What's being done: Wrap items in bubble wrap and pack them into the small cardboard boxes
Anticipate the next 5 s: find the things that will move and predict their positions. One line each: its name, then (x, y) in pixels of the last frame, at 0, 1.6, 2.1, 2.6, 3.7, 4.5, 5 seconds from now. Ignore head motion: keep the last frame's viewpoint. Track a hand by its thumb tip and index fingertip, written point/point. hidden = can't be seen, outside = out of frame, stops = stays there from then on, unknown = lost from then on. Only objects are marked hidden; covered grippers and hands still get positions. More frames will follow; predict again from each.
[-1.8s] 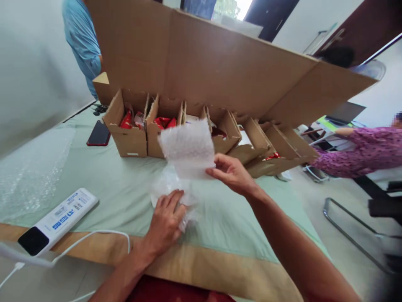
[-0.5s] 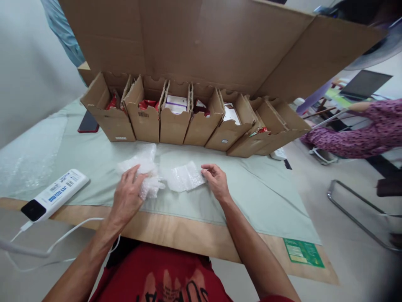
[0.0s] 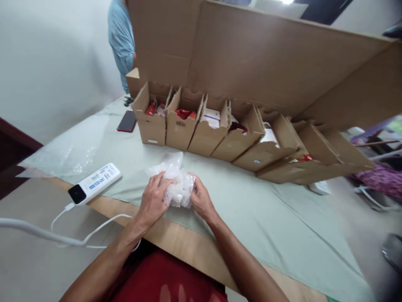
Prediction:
bunch of bubble wrap pieces: (171, 178) (99, 125) (104, 127) stops
small curled bubble wrap piece: hidden hidden hidden hidden (119, 146) (136, 148) (126, 142)
small bubble wrap piece: hidden (103, 111) (103, 111) hidden (90, 108) (94, 116) hidden
left hand: (163, 191)/(173, 181) (123, 161)/(115, 146) unknown
right hand: (187, 188)/(185, 173) (134, 155)/(130, 140) (149, 163)/(143, 159) (149, 163)/(144, 159) (128, 147)/(128, 146) (144, 140)/(151, 145) (134, 142)/(133, 140)

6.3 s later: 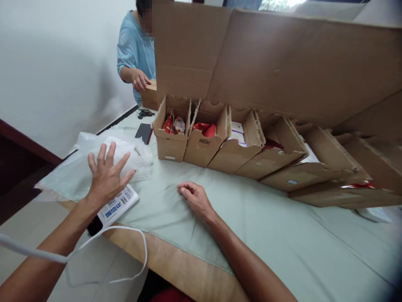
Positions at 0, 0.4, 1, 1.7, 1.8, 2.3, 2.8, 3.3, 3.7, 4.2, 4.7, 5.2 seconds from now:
bunch of bubble wrap pieces: (127, 157) (139, 163) stops
cardboard box holding Super Meal carton: hidden outside outside outside outside outside outside outside outside outside (287, 234) (280, 228)
left hand: (130, 170)/(128, 157) (130, 174)/(126, 158) (230, 285)/(236, 267) (233, 257)/(237, 245) (232, 257)/(236, 244) (233, 208)/(225, 188) (238, 184)/(228, 166) (232, 239)/(228, 221) (231, 238)/(227, 221) (235, 244)/(231, 227) (253, 248)/(236, 216) (246, 244)/(236, 223)
right hand: (182, 189)/(178, 189) (207, 214)/(202, 212) (338, 242)/(320, 234) (311, 207)/(303, 197) (297, 202)/(291, 189) (264, 181)/(257, 173) (247, 184)/(241, 175) outside outside outside outside (349, 215)/(342, 205)

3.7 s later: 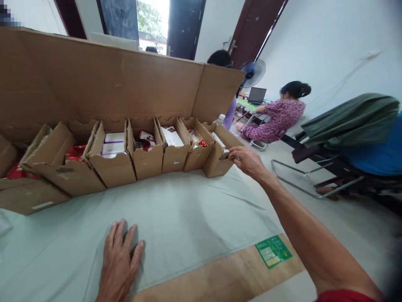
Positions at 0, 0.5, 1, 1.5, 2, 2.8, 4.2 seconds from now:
cardboard box holding Super Meal carton: (221, 151) (225, 200) (166, 208) (167, 204) (144, 191) (153, 173) (137, 172)
left hand: (138, 241)/(135, 227) (141, 245)/(138, 230) (142, 242)/(129, 220) (140, 240)/(135, 224) (117, 228)/(115, 211) (121, 208)/(115, 186) (94, 281)/(99, 260)
right hand: (232, 158)/(227, 159) (214, 201)/(219, 210) (205, 152)/(202, 158) (203, 168)/(200, 163) (168, 207)/(168, 197) (168, 192)/(169, 187) (0, 227)/(1, 226)

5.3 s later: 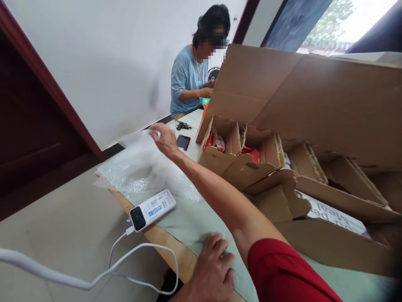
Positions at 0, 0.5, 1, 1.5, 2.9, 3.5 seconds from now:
bunch of bubble wrap pieces: (168, 174) (168, 174) (168, 174) (168, 174) (176, 172) (173, 153)
long bubble wrap sheet: (141, 153) (175, 158) (194, 198) (202, 211) (205, 214) (201, 207)
left hand: (233, 272)/(236, 261) (223, 269)/(227, 240) (209, 252)/(210, 229) (202, 239)/(208, 227) (202, 239)/(209, 231) (199, 240)/(210, 231)
right hand: (151, 131)/(148, 130) (210, 147)/(206, 150) (219, 206)/(215, 205) (184, 170)/(185, 160) (196, 183)/(192, 178) (200, 134)/(199, 139)

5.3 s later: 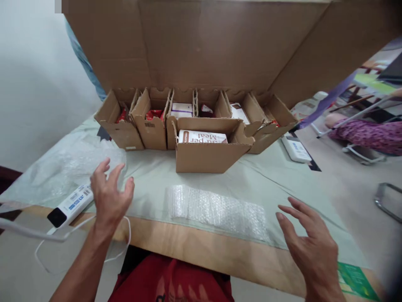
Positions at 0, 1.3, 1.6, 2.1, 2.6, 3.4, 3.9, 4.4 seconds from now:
long bubble wrap sheet: (215, 211) (215, 211) (213, 210) (196, 210) (193, 212) (210, 222) (198, 202) (198, 202)
right hand: (279, 212)/(276, 207) (227, 176)/(228, 164) (236, 230)/(231, 216) (234, 229)/(231, 219) (234, 220)/(227, 220) (260, 197)/(257, 201) (237, 183)/(238, 172) (227, 178)/(229, 163)

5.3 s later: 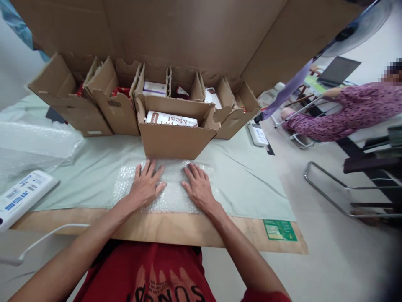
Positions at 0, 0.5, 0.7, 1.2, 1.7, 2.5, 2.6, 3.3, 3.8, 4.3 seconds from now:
long bubble wrap sheet: (167, 186) (166, 187) (168, 187) (166, 188) (175, 190) (175, 189) (175, 189) (137, 185) (126, 174) (129, 170)
left hand: (163, 181)/(163, 168) (162, 187)/(163, 172) (146, 182)/(142, 167) (160, 220)/(164, 197) (130, 196)/(128, 198) (133, 179)/(127, 173) (131, 180)/(129, 179) (127, 131)/(118, 124) (107, 202)/(125, 185) (121, 192)/(117, 179)
right hand: (184, 181)/(185, 168) (176, 182)/(178, 167) (200, 186)/(202, 174) (204, 211)/(197, 209) (223, 205)/(223, 207) (216, 184)/(216, 175) (216, 187)/(213, 183) (157, 218)/(149, 201) (147, 197)/(139, 193) (137, 190)/(140, 176)

